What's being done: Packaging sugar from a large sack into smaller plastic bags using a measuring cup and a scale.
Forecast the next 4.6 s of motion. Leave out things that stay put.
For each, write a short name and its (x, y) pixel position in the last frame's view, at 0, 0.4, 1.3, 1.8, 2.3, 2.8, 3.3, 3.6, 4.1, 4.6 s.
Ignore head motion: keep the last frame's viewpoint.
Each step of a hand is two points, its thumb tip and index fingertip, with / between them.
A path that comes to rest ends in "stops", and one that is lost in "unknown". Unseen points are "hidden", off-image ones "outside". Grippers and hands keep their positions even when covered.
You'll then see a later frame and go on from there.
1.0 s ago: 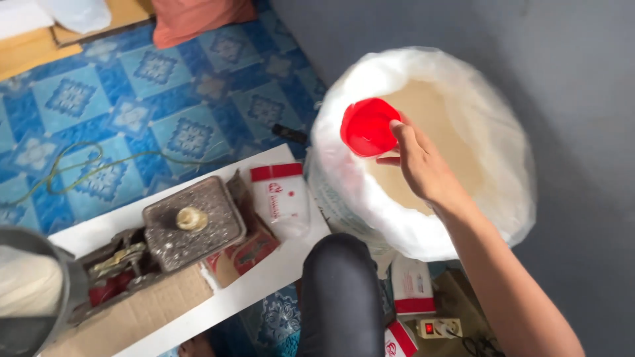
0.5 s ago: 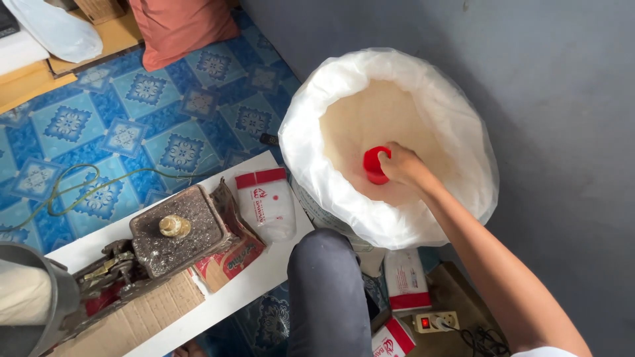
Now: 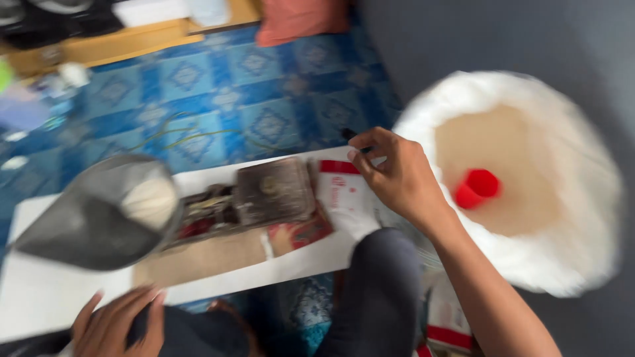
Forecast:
small clear plastic bag of sugar: (151, 202) (151, 202) (134, 192) (79, 205) (49, 193) (26, 181) (77, 166) (20, 182) outside outside
left hand: (155, 300)/(153, 294) (112, 246)/(105, 259) (124, 194)/(119, 202) (45, 200)/(49, 194) (4, 184)/(16, 182) (128, 221)/(93, 186) (130, 221)/(125, 213) (1, 200)/(11, 173) outside outside
right hand: (358, 161)/(355, 152) (162, 167)/(163, 168) (138, 169)/(137, 167) (89, 171)/(79, 174) (60, 162)/(58, 160) (10, 146)/(13, 140) (6, 127)/(6, 123) (9, 146)/outside outside outside

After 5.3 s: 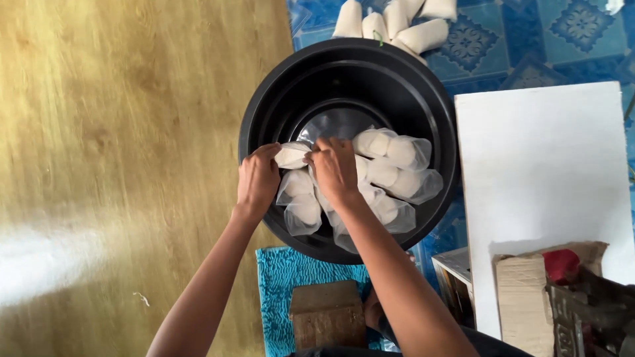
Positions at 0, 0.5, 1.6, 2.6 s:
small clear plastic bag of sugar: (292, 156) (297, 153) (301, 147) (302, 165)
left hand: (270, 160)/(280, 148) (278, 167)/(285, 160) (289, 155)/(295, 147) (307, 177)/(302, 171)
right hand: (306, 159)/(309, 158) (309, 166)/(312, 166) (317, 163)/(314, 152) (370, 186)/(373, 173)

